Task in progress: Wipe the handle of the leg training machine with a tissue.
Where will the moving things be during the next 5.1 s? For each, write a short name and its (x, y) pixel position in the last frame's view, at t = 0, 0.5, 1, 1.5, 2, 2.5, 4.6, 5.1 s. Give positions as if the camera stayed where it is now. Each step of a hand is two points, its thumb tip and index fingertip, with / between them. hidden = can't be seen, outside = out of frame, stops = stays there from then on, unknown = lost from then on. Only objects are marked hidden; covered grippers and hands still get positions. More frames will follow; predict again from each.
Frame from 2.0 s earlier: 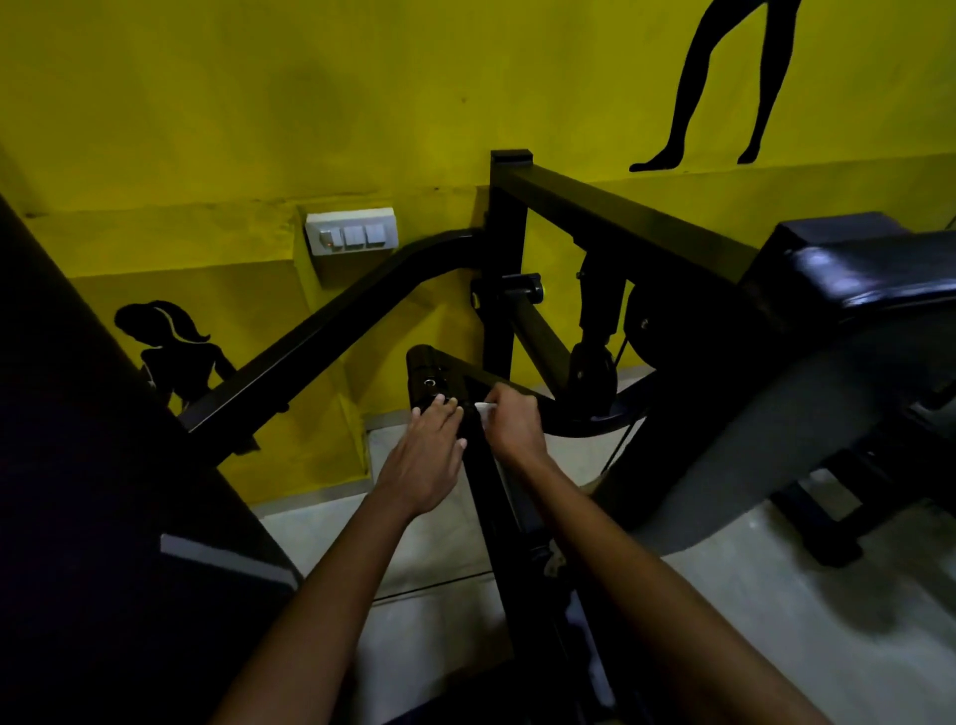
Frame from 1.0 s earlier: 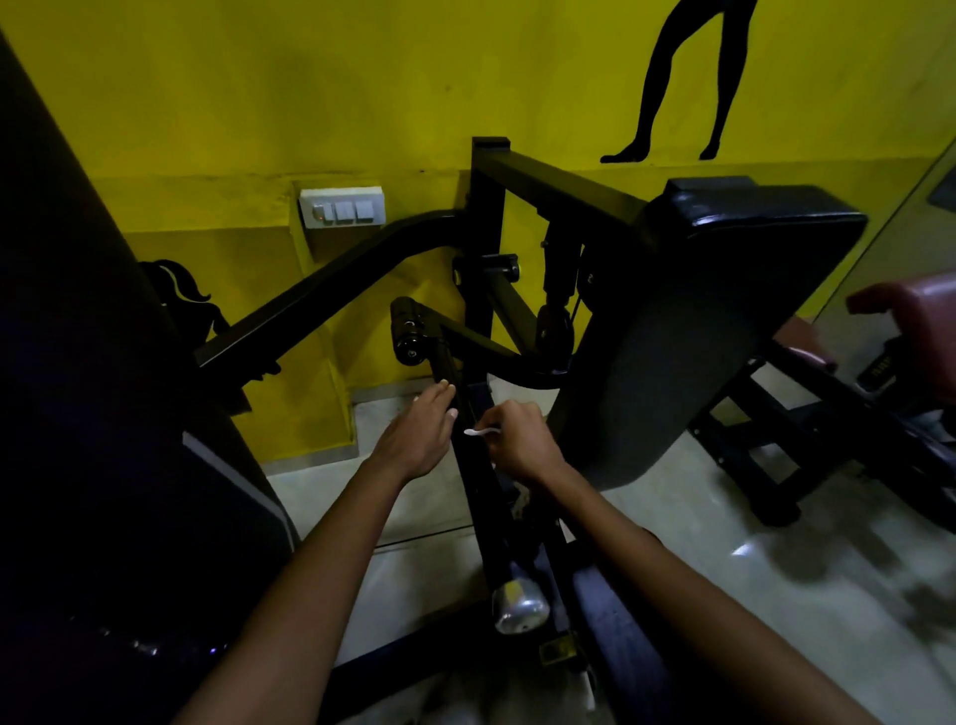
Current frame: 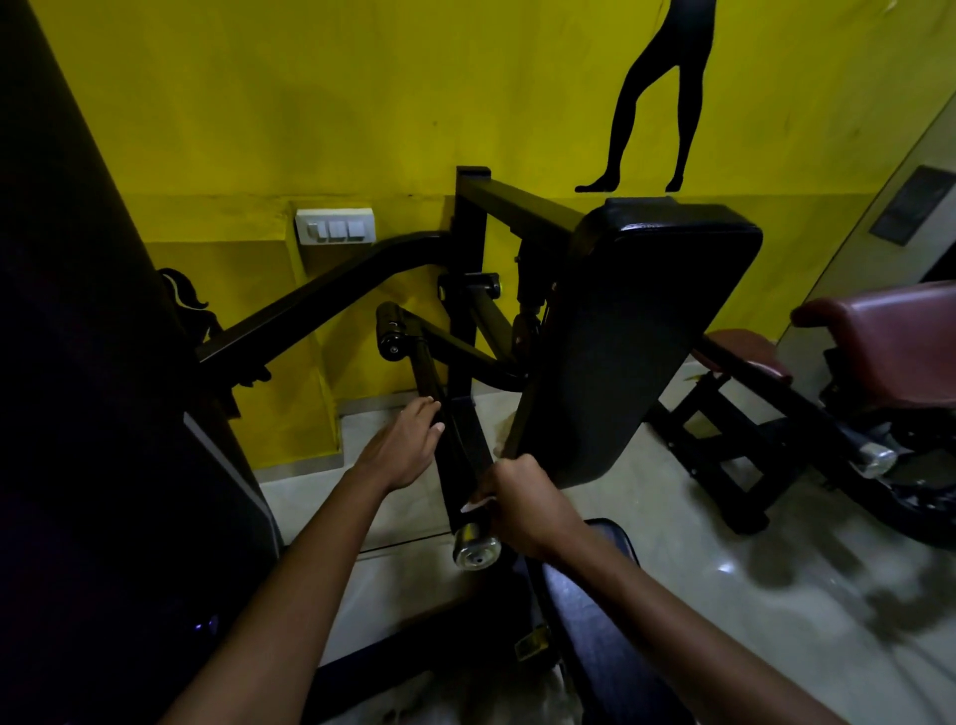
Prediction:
white tissue: (476, 505) (465, 430) (411, 358) (420, 336) (424, 356) (436, 389) (472, 494) (423, 360)
left hand: (440, 422)/(437, 401) (432, 393)/(430, 370) (425, 327)/(434, 311) (429, 328)/(439, 328) (430, 344)/(439, 341) (432, 364)/(442, 356) (452, 414)/(453, 391) (412, 332)/(418, 317)
right hand: (476, 517)/(472, 500) (467, 419)/(449, 401) (421, 352)/(420, 346) (399, 353)/(408, 362) (412, 395)/(421, 397) (416, 438)/(426, 436) (417, 503)/(421, 515) (425, 414)/(421, 407)

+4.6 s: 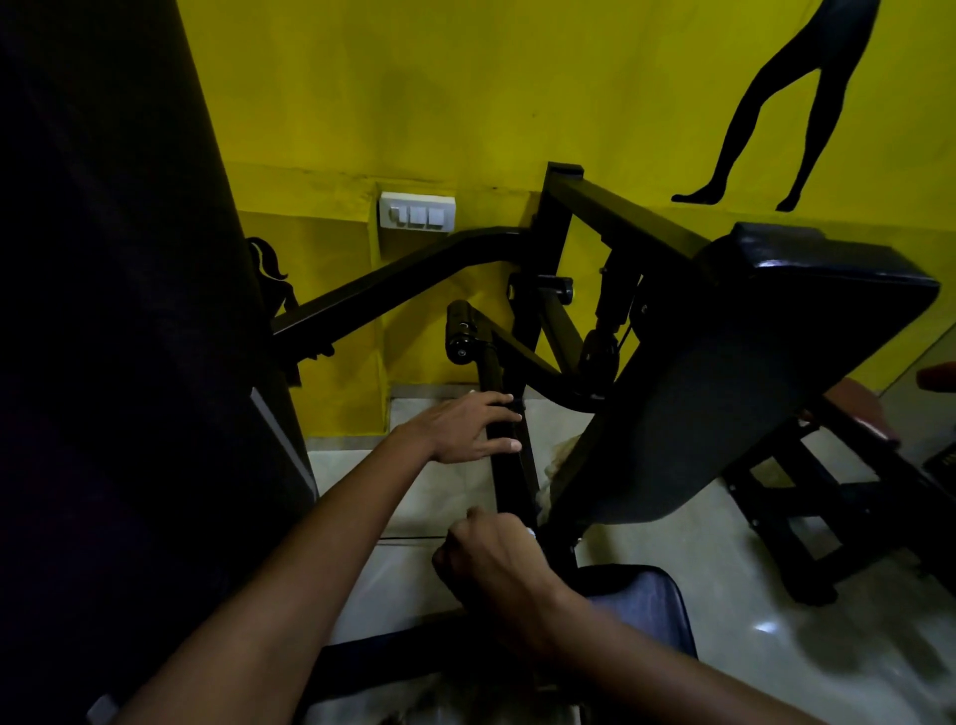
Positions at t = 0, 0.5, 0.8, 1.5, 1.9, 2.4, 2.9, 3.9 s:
white tissue: (530, 534) (493, 371) (495, 353) (494, 381) (499, 421) (506, 468) (516, 525) (538, 414)
left hand: (518, 438)/(520, 410) (484, 337)/(492, 322) (486, 327)/(492, 315) (496, 355)/(506, 348) (503, 379)/(509, 368) (509, 413)/(511, 390) (516, 448)/(517, 417) (468, 421)/(463, 388)
right hand: (470, 533)/(472, 545) (486, 429)/(484, 421) (491, 394)/(489, 394) (460, 400)/(468, 412) (474, 455)/(478, 461) (469, 495)/(478, 500) (485, 558)/(487, 565) (567, 406)/(563, 414)

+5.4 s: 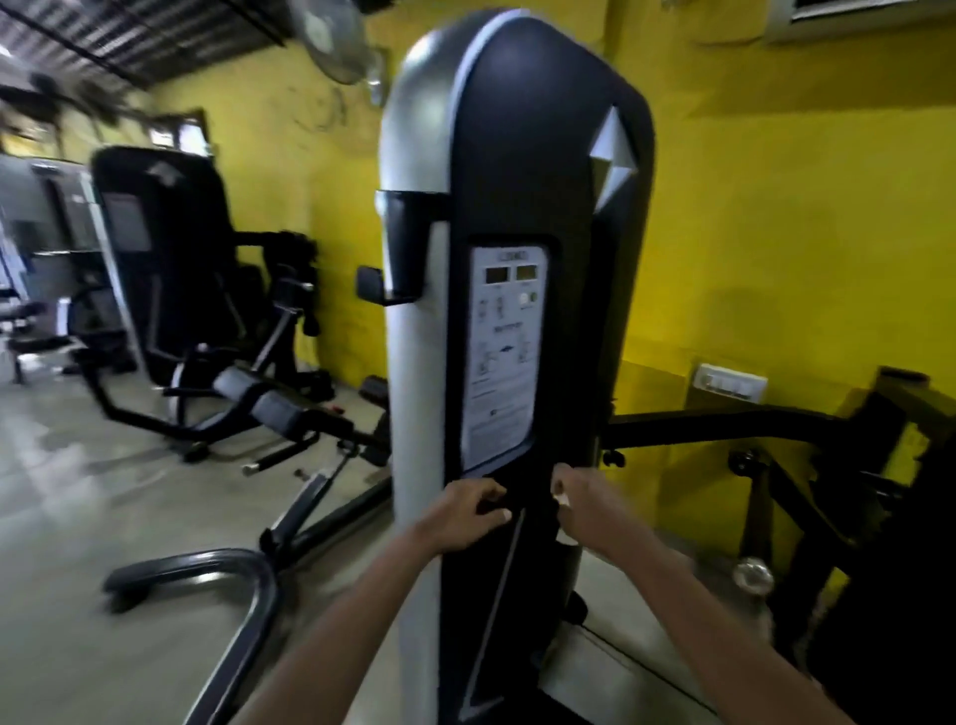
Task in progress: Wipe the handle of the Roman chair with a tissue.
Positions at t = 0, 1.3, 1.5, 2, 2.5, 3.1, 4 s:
white tissue: (566, 532) (182, 427) (195, 402) (226, 393) (242, 375) (274, 389) hidden
left hand: (499, 510)/(494, 487) (121, 459)/(127, 442) (136, 427)/(141, 414) (180, 391)/(186, 383) (216, 370)/(226, 366) (265, 390)/(273, 387) (281, 420)/(296, 404)
right hand: (557, 502)/(550, 490) (183, 425)/(188, 416) (196, 402)/(201, 396) (224, 387)/(231, 385) (245, 377)/(246, 376) (280, 394)/(272, 390) (296, 440)/(295, 443)

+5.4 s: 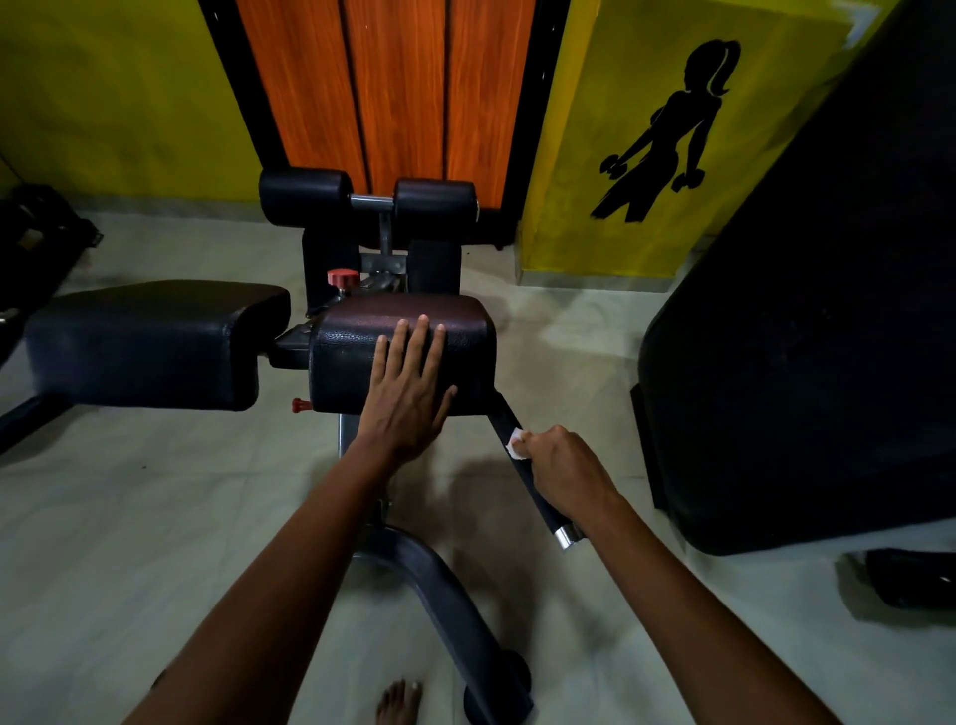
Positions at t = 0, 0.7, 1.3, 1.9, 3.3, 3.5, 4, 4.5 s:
white tissue: (517, 444) (544, 493) (557, 507) (500, 393) (523, 455) (530, 469) (555, 514) (523, 414)
left hand: (452, 386)/(434, 329) (450, 413)/(437, 349) (449, 419)/(439, 353) (444, 402)/(437, 349) (448, 408)/(443, 344) (443, 411)/(443, 346) (443, 399)/(448, 336) (455, 399)/(450, 337)
right hand: (521, 443)/(513, 439) (545, 499)/(536, 480) (554, 511)/(545, 500) (519, 399)/(506, 398) (527, 458)/(517, 450) (529, 477)/(528, 474) (557, 515)/(547, 508) (545, 413)/(525, 405)

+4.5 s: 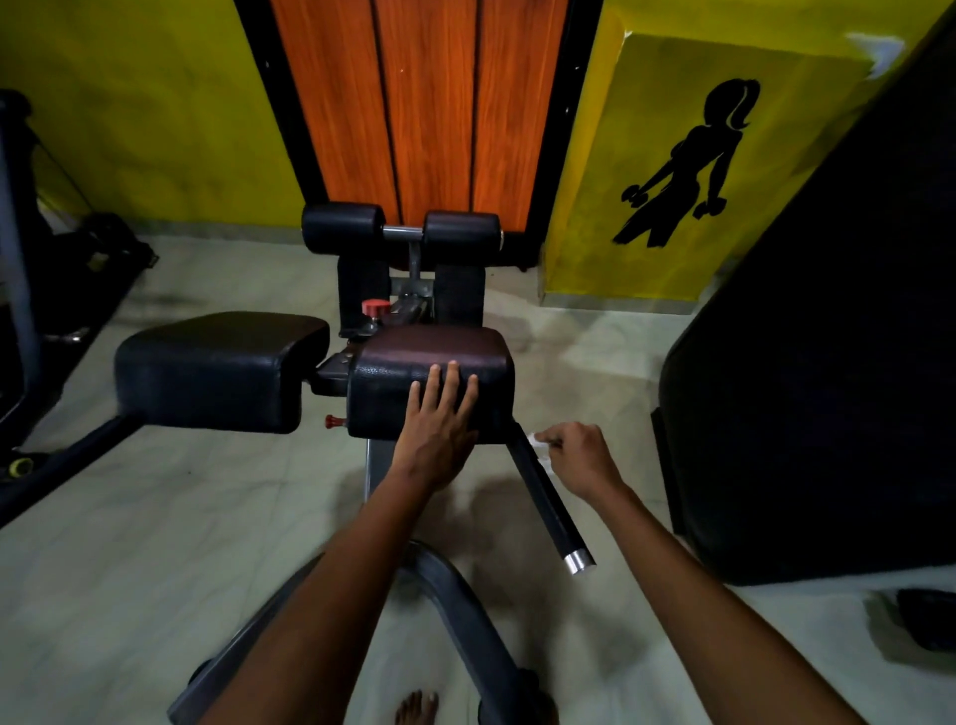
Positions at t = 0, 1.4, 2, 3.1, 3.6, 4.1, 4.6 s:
white tissue: (538, 445) (558, 482) (589, 533) (548, 476) (568, 513) (516, 432) (523, 444)
right hand: (558, 445)/(540, 436) (556, 487)/(558, 488) (589, 515)/(587, 519) (551, 483)/(569, 495) (566, 514)/(587, 513) (539, 450)/(529, 441) (532, 477)/(533, 485)

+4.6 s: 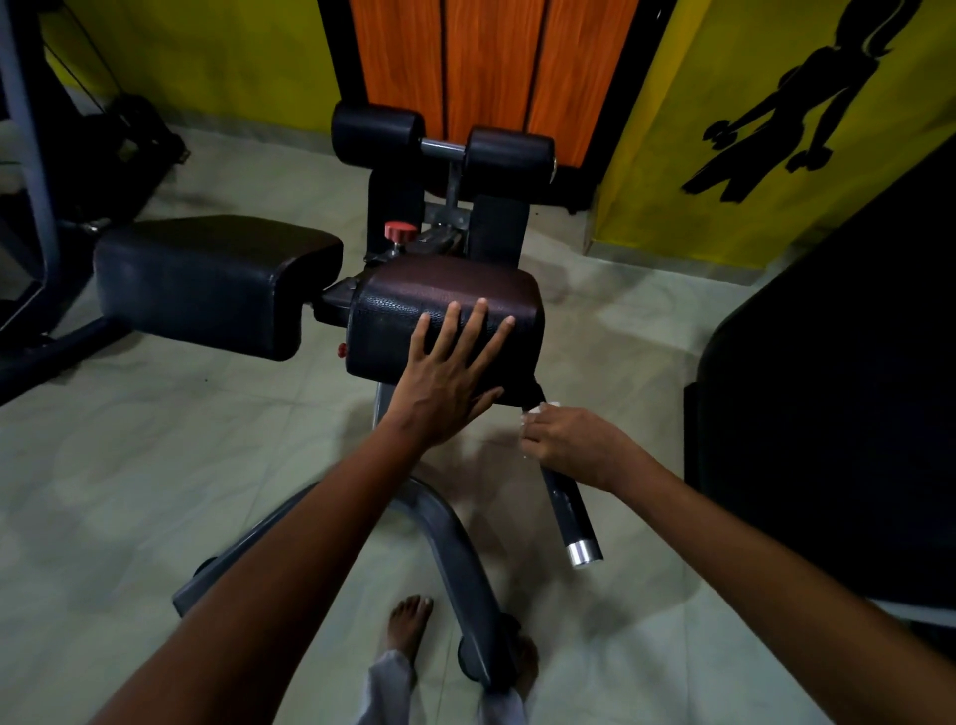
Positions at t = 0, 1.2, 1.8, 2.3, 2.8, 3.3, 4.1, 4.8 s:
white tissue: (541, 410) (543, 396) (535, 426) (550, 489) (560, 343) (364, 130) outside outside
left hand: (500, 386)/(499, 318) (499, 386)/(498, 317) (498, 391)/(498, 318) (494, 390)/(498, 319) (465, 314)/(462, 285) (284, 133)/(263, 96) outside outside
right hand: (545, 448)/(545, 457) (540, 430)/(550, 438) (590, 494)/(568, 489) (586, 559)/(571, 547) (587, 319)/(564, 317) (356, 32)/(315, 28) outside outside

